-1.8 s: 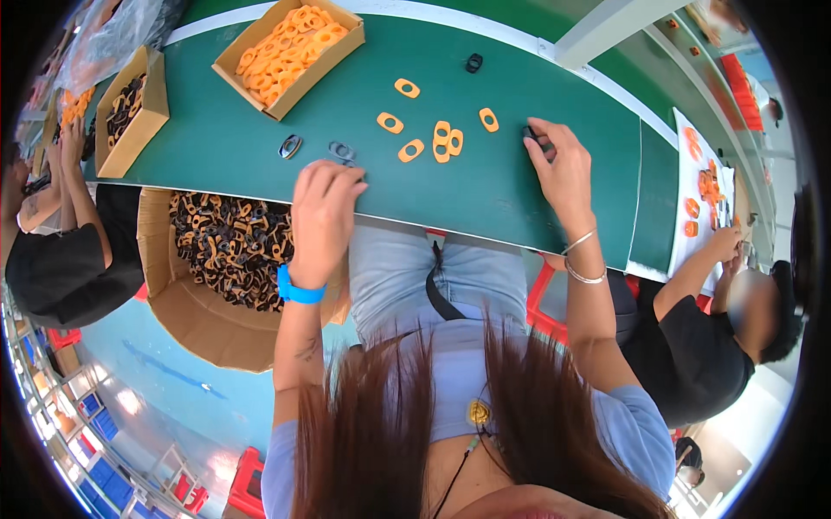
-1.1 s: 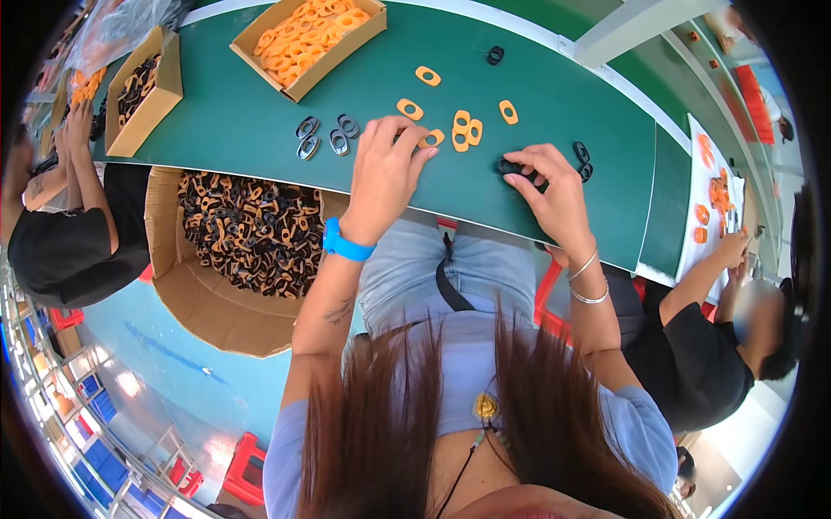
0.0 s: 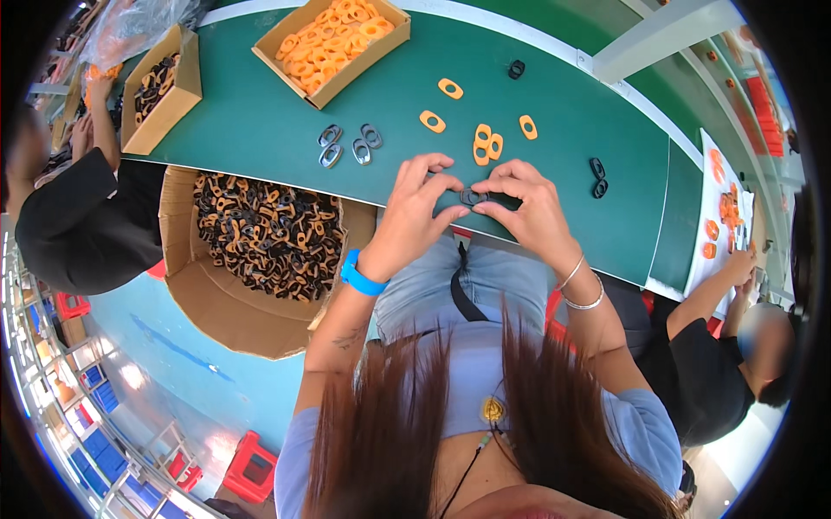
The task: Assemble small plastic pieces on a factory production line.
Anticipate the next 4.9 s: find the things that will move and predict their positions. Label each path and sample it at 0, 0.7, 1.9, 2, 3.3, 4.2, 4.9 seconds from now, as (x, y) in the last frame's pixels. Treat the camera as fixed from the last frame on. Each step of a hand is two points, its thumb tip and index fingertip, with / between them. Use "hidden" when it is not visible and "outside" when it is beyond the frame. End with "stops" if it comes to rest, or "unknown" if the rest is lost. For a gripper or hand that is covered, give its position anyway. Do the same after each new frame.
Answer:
black oval plastic shell: (471, 197) (471, 203) (380, 189) (386, 194) (301, 131) stops
left hand: (461, 213)/(456, 188) (464, 215)/(467, 194) (373, 195)/(370, 174) (378, 195)/(376, 181) (292, 129)/(294, 124) (312, 130)/(303, 123) (309, 131)/(293, 116)
right hand: (480, 209)/(477, 188) (477, 211)/(481, 198) (394, 190)/(385, 177) (399, 192)/(393, 183) (471, 514)/outside (534, 377)/(523, 456) (544, 137)/(537, 125)

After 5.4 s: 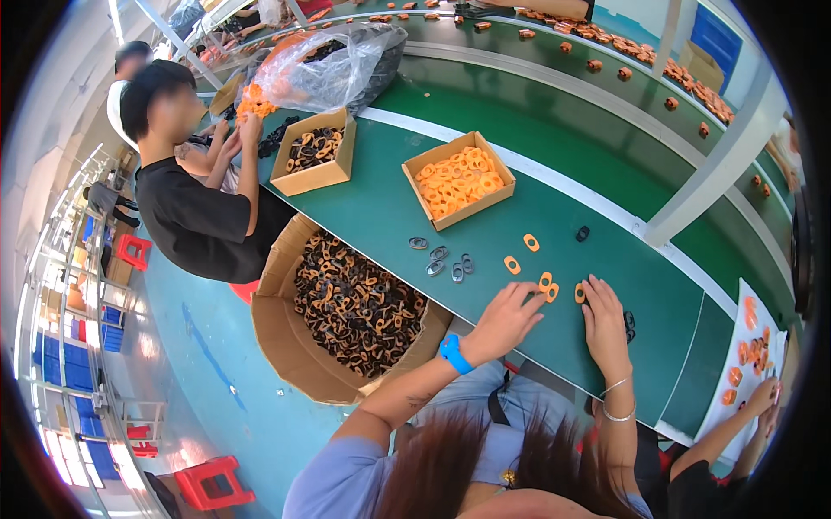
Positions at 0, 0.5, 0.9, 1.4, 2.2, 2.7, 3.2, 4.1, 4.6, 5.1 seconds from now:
orange oval plastic plate: (579, 293) (578, 310) (580, 321) (585, 339) (582, 336) (571, 333) (569, 332) (566, 329) (569, 330) (575, 337)
left hand: (537, 316)/(545, 296) (540, 312)/(542, 299) (539, 311)/(539, 300) (526, 305)/(526, 298) (521, 332)/(540, 323) (532, 332)/(540, 324) stops
right hand: (585, 309)/(586, 284) (572, 316)/(575, 304) (573, 327)/(581, 314) (582, 345)/(592, 336) (585, 344)/(589, 339) (572, 342)/(576, 336) (568, 342)/(574, 337) (565, 340)/(574, 337) (572, 339)/(577, 338) (587, 331)/(589, 330)

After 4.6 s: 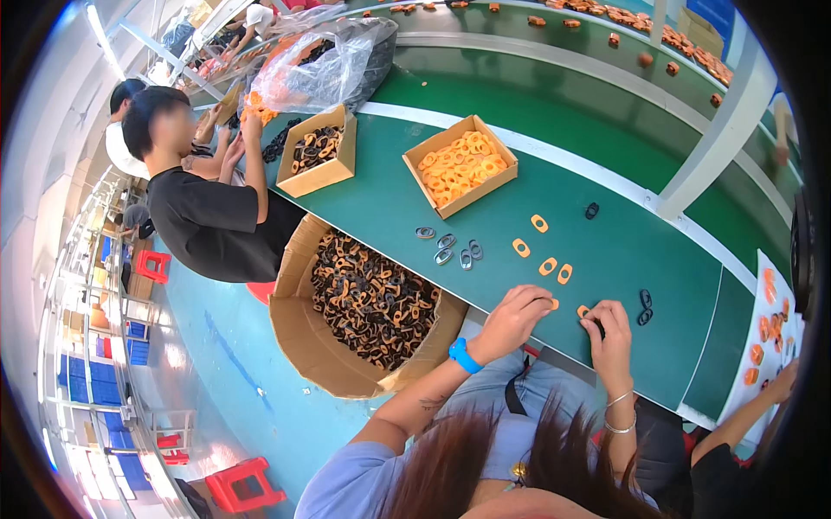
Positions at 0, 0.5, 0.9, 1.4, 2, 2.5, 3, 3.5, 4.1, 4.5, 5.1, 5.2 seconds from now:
black oval plastic shell: (591, 210) (591, 210) (591, 210) (591, 210) (595, 219) (606, 306) (577, 315) (590, 311) (565, 314) (563, 315) (424, 241) (411, 241)
orange oval plastic plate: (584, 311) (591, 319) (588, 307) (584, 311) (560, 316) (566, 317) (564, 316) (566, 317) hidden hidden hidden hidden
orange oval plastic plate: (552, 304) (552, 306) (545, 293) (550, 302) (525, 288) stops
left hand: (546, 313)/(553, 303) (546, 317)/(552, 306) (538, 308)/(542, 290) (542, 312)/(545, 297) (556, 326)/(561, 304) (560, 326)/(568, 313) (556, 326)/(560, 308) (557, 327)/(560, 310) (552, 330)/(555, 315) (556, 331)/(564, 305) (435, 251)/(431, 234) (418, 247)/(408, 228)
right hand: (588, 321)/(593, 319) (603, 311)/(605, 310) (596, 320)/(598, 306) (582, 321)/(587, 310) (592, 218)/(590, 210) (611, 303)/(614, 289) (582, 323)/(584, 309) (593, 317)/(598, 304) (564, 328)/(569, 311) (568, 329)/(572, 309) (592, 318)/(588, 309) (592, 316)/(588, 306)

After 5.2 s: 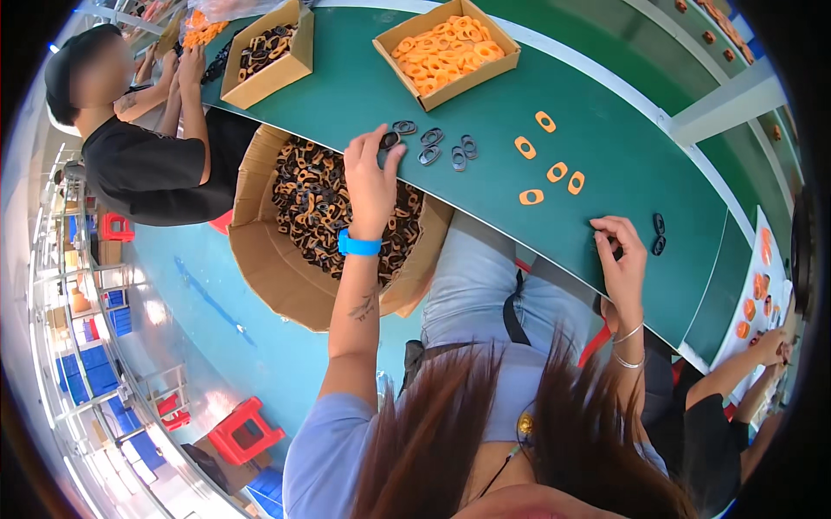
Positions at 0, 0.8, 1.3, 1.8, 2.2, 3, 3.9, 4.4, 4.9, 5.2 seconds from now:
orange oval plastic plate: (545, 121) (546, 119) (582, 231) (588, 239) (585, 240) stops
orange oval plastic plate: hidden hidden hidden (512, 69) (598, 248) (628, 248) (590, 244) (518, 194) (504, 179) hidden
orange oval plastic plate: hidden hidden hidden (515, 72) (604, 250) (631, 256) (596, 255) (616, 238) (600, 220) (602, 219)
left hand: (395, 147)/(382, 125) (400, 154)/(393, 141) (484, 50)/(478, 40) (507, 71)/(506, 61) (581, 244)/(583, 222) (571, 251)/(576, 233) (574, 262)/(587, 245) (505, 200)/(505, 183) (498, 173)/(492, 166) (525, 203)/(528, 183)
right hand: (600, 235)/(596, 223) (548, 124)/(552, 117) (584, 238)/(591, 228) (582, 248)/(592, 233) (601, 260)/(609, 245) (619, 264)/(629, 248) (603, 252)/(594, 246) (619, 237)/(618, 233) (608, 237)/(608, 226) (586, 247)/(588, 238)

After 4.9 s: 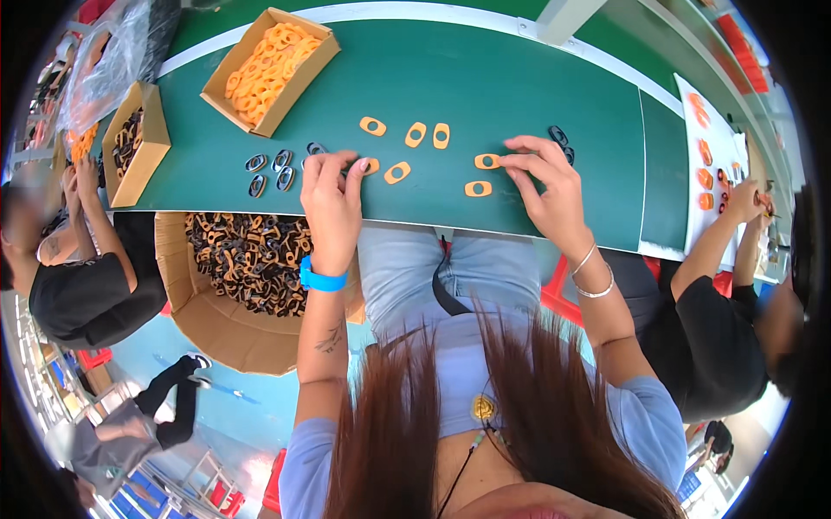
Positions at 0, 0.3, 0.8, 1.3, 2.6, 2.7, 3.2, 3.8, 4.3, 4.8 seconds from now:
black oval plastic shell: (569, 154) (569, 154) (569, 154) hidden (531, 183) (531, 182) (490, 191) (479, 190) (484, 189) (484, 202)
orange oval plastic plate: (415, 134) (415, 134) (416, 133) (434, 134) stops
orange oval plastic plate: (441, 135) (441, 135) (439, 138) (488, 121) stops
left hand: (363, 162)/(355, 157) (402, 179)/(394, 159) (416, 141)/(414, 124) (420, 138)/(418, 126) (474, 203)/(475, 182) (472, 204)/(471, 182) (471, 211)/(468, 193) (469, 211)/(465, 193) (477, 206)/(471, 186) (475, 208)/(477, 194)
right hand: (508, 173)/(501, 162) (487, 194)/(484, 184) (443, 140)/(443, 124) (528, 117)/(534, 112) (537, 179)/(536, 169) (537, 182)/(538, 169) (492, 204)/(493, 183) (485, 205)/(482, 182) (486, 202)/(485, 180) (491, 208)/(494, 188)

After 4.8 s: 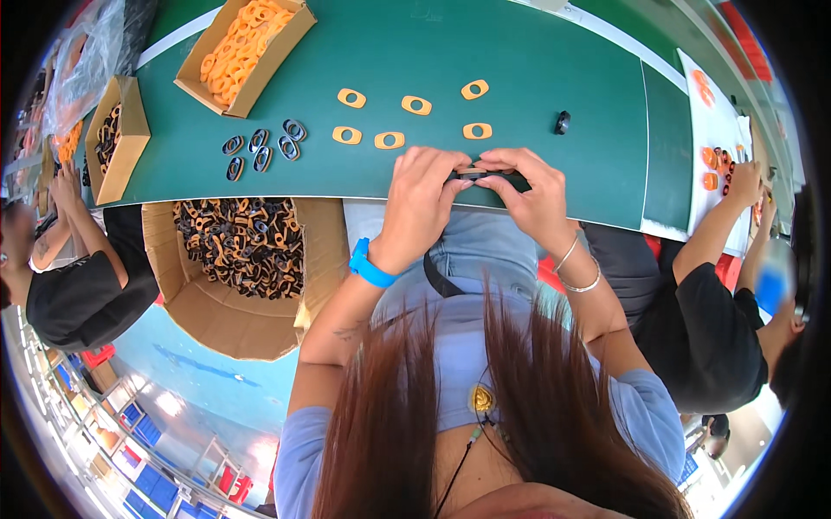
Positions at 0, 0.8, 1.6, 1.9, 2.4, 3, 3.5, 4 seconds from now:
black oval plastic shell: (473, 175) (364, 172) (330, 165) (318, 162) stops
black oval plastic shell: (561, 122) (561, 122) (559, 126) (548, 149) (542, 156) (536, 147) (472, 166) (468, 165)
orange oval plastic plate: (388, 140) (388, 140) (388, 138) (427, 147) (469, 166) (468, 166) (461, 165) hidden
left hand: (463, 181)/(465, 167) (363, 175)/(366, 162) (376, 145)/(374, 126) (414, 159)/(413, 146) (454, 176)/(456, 162) (456, 177)/(453, 160) (456, 184)/(450, 167) (462, 180)/(452, 161)
right hand: (480, 181)/(483, 161) (446, 167)/(438, 154) (551, 129)/(558, 114) (544, 161)/(549, 138) (541, 174)/(543, 169) (543, 150)/(544, 134) (477, 180)/(488, 159) (475, 177)/(485, 159)

